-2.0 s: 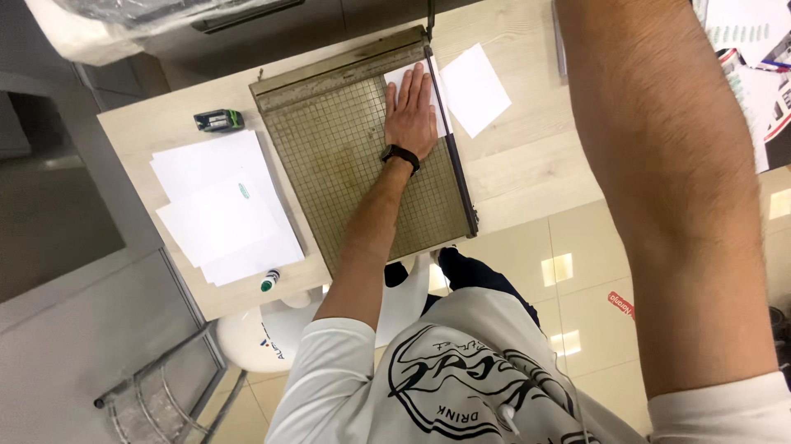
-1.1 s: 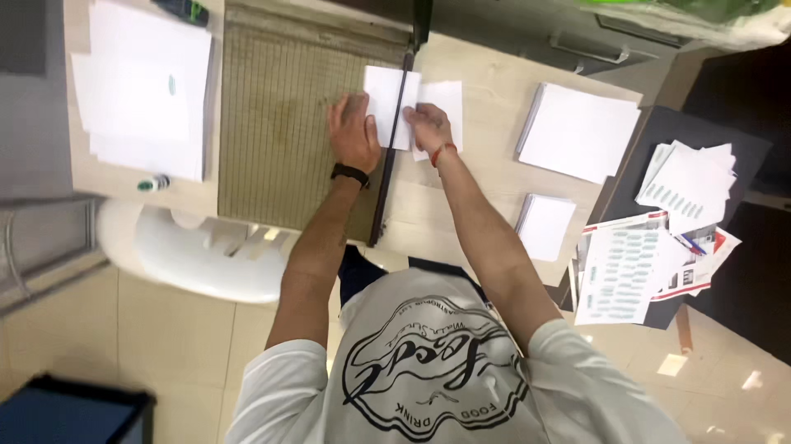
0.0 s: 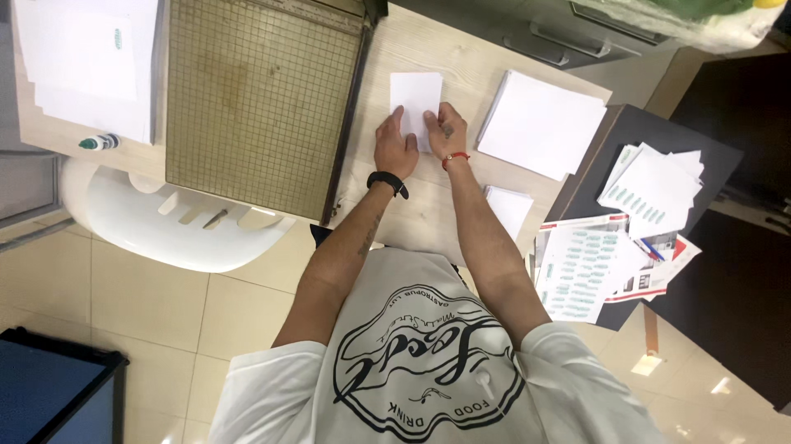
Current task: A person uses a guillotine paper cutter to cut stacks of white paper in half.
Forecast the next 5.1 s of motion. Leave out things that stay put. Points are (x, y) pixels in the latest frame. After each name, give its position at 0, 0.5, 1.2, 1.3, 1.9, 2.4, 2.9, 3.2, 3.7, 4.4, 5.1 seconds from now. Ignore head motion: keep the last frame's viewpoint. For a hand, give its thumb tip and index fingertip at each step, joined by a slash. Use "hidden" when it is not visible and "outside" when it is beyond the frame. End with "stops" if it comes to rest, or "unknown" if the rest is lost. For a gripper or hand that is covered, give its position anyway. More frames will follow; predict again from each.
thin bundle of white half-sheets: (415, 105) (429, 131) (498, 214) (506, 212) (514, 210) hidden hidden hidden hidden hidden hidden
batch of white paper sheets: hidden hidden hidden hidden hidden hidden hidden hidden (513, 122) (423, 137) (430, 141)
left hand: (411, 134)/(397, 101) (413, 132)/(420, 118) (484, 216)/(477, 212) (492, 217)/(487, 211) (445, 215)/(431, 201) (430, 221)/(418, 211) (419, 222)/(410, 212) (409, 207)/(403, 199) (442, 156)/(440, 155) (405, 149)/(403, 146) (410, 140)/(406, 147)
right hand: (429, 107)/(431, 112) (443, 132)/(441, 122) (512, 214)/(519, 214) (522, 216)/(527, 214) (506, 223)/(505, 226) outside (482, 132)/(501, 110) (473, 129)/(496, 122) (484, 144)/(478, 154) (500, 132)/(508, 127) (418, 176)/(419, 178)

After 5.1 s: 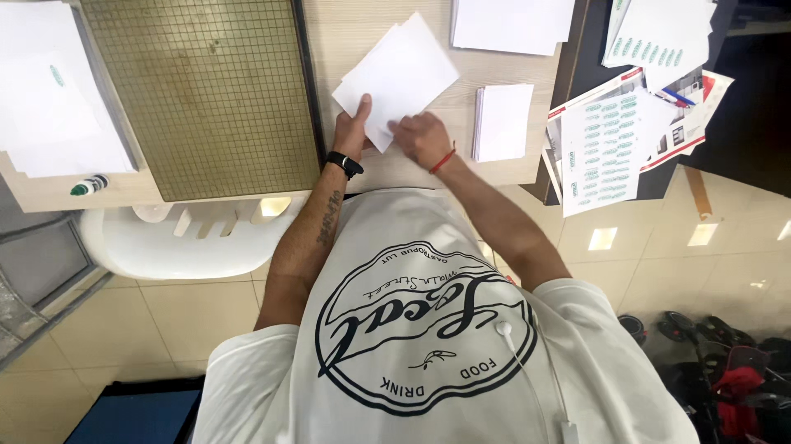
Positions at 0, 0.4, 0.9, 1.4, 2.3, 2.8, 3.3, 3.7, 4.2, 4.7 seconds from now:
batch of white paper sheets: (391, 86) (387, 93) (386, 93) (387, 87) (383, 94) (385, 94) (393, 82) (390, 96) (406, 103) (407, 93)
left hand: (368, 94)/(370, 103) (371, 113)/(372, 110) (371, 111)/(373, 108) (362, 94)/(364, 102) (367, 112)/(371, 112) (369, 109)/(372, 108) (377, 92)/(372, 98) (366, 115)/(362, 111) (367, 102)/(374, 89) (362, 101)/(374, 88)
right hand: (390, 129)/(393, 130) (452, 60)/(463, 30) (478, 38)/(478, 45) (395, 120)/(396, 120) (459, 49)/(462, 31) (465, 44)/(464, 56) (400, 114)/(405, 121) (401, 120)/(423, 97) (450, 103)/(449, 97) (439, 97)/(437, 87)

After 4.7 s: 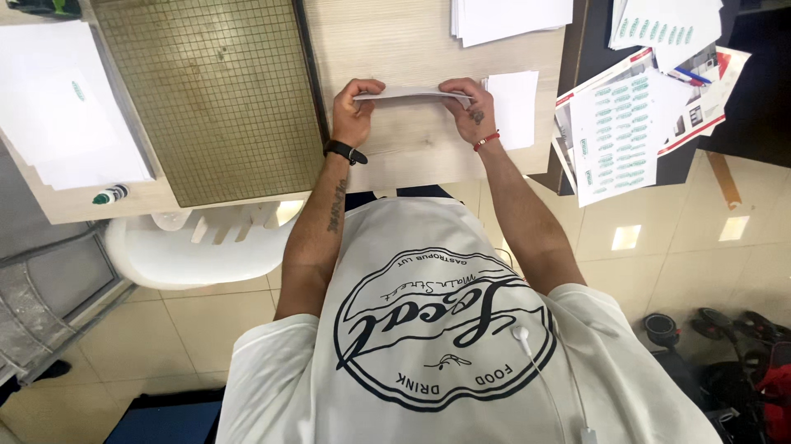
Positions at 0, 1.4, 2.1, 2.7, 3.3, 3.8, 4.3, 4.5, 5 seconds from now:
batch of white paper sheets: (412, 95) (222, 173) (333, 89) (326, 60) (321, 50) (322, 48) (311, 40) (310, 37) (303, 34)
left hand: (368, 106)/(379, 92) (194, 185)/(165, 179) (287, 89)/(271, 59) (282, 51)/(260, 17) (276, 43)/(255, 10) (268, 46)/(267, 12) (298, 56)/(280, 11) (300, 55)/(280, 7) (291, 49)/(272, 2)
right hand: (444, 97)/(441, 87) (389, 116)/(387, 110) (376, 66)/(373, 67) (373, 23)/(374, 28) (364, 10)/(362, 1) (370, 15)/(374, 23) (369, 61)/(379, 57) (382, 119)/(388, 114) (373, 196)/(374, 192)

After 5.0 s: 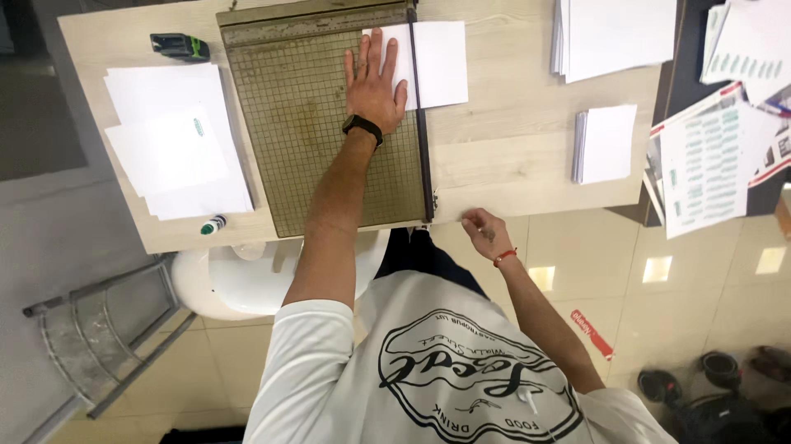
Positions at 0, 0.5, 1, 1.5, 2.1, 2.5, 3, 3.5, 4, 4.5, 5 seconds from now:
guillotine cutter blade arm: hidden hidden outside outside outside (417, 129) (424, 128) (423, 126) (424, 117) stops
batch of white paper sheets: (418, 67) (418, 64) (429, 56) (420, 55) (409, 58) (410, 59) (412, 58) (415, 58) (420, 60) (412, 66) (391, 63)
left hand: (405, 80)/(392, 38) (404, 81)/(395, 36) (419, 70)/(409, 29) (410, 71)/(412, 36) (404, 76)/(402, 36) (395, 81)/(396, 41) (405, 77)/(398, 34) stops
right hand: (463, 219)/(461, 215) (368, 132)/(343, 117) (348, 118)/(349, 105) outside outside (405, 254)/(423, 224) (422, 244)/(426, 232) (427, 231)/(422, 256) (434, 227)/(429, 249) (435, 221)/(431, 235) (434, 222)/(431, 232)

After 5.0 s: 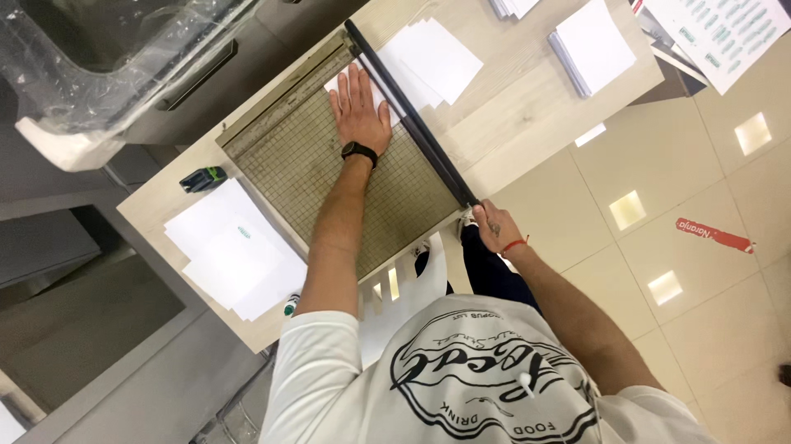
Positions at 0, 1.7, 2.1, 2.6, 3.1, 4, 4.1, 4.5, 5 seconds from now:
guillotine cutter blade arm: (414, 120) (333, 13) (333, 13) (333, 13) (333, 13) hidden hidden hidden hidden
batch of white paper sheets: (363, 94) (354, 76) (367, 60) (404, 38) outside (499, 5) (501, 5) (488, 11) (481, 14)
thin bundle of white half-sheets: (433, 62) (433, 62) (433, 62) (433, 62) (415, 56) (440, 68) (440, 69) (440, 65) hidden
left hand: (384, 100)/(361, 69) (349, 78)/(325, 82) (350, 75)/(341, 69) (367, 46)/(347, 43) (450, 23)/(408, 8) (484, 53)/(451, 26) (486, 56)/(454, 29) (489, 62)/(461, 32) (470, 42)/(428, 30)
right hand: (474, 205)/(478, 216) outside (377, 42)/(382, 46) (412, 37)/(423, 37) outside outside outside outside (486, 7)/outside

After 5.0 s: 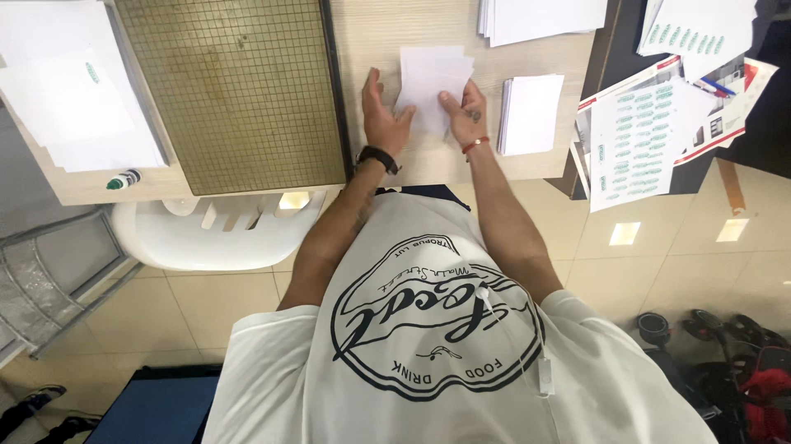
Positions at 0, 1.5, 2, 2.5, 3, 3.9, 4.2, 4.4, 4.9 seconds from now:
thick stack of white half-sheets: (531, 115) (531, 115) (531, 115) (531, 115) (531, 115) (569, 156) (581, 175) (574, 199) (524, 153)
batch of white paper sheets: (433, 89) (434, 106) (455, 115) (550, 126) (525, 119) hidden hidden hidden hidden
left hand: (412, 104)/(380, 67) (414, 110)/(420, 94) (440, 115)/(444, 103) (521, 134)/(519, 113) (503, 139)/(479, 117) (540, 165)/(532, 139) (556, 177)/(556, 154) (547, 187)/(551, 172) (503, 157)/(498, 135)
right hand: (437, 89)/(443, 75) (439, 103)/(443, 94) (463, 117)/(466, 109) (578, 124)/(591, 104) (554, 134)/(567, 118) (572, 143)/(583, 132) (580, 181)/(595, 161) (567, 188)/(584, 176) (523, 159)/(535, 140)

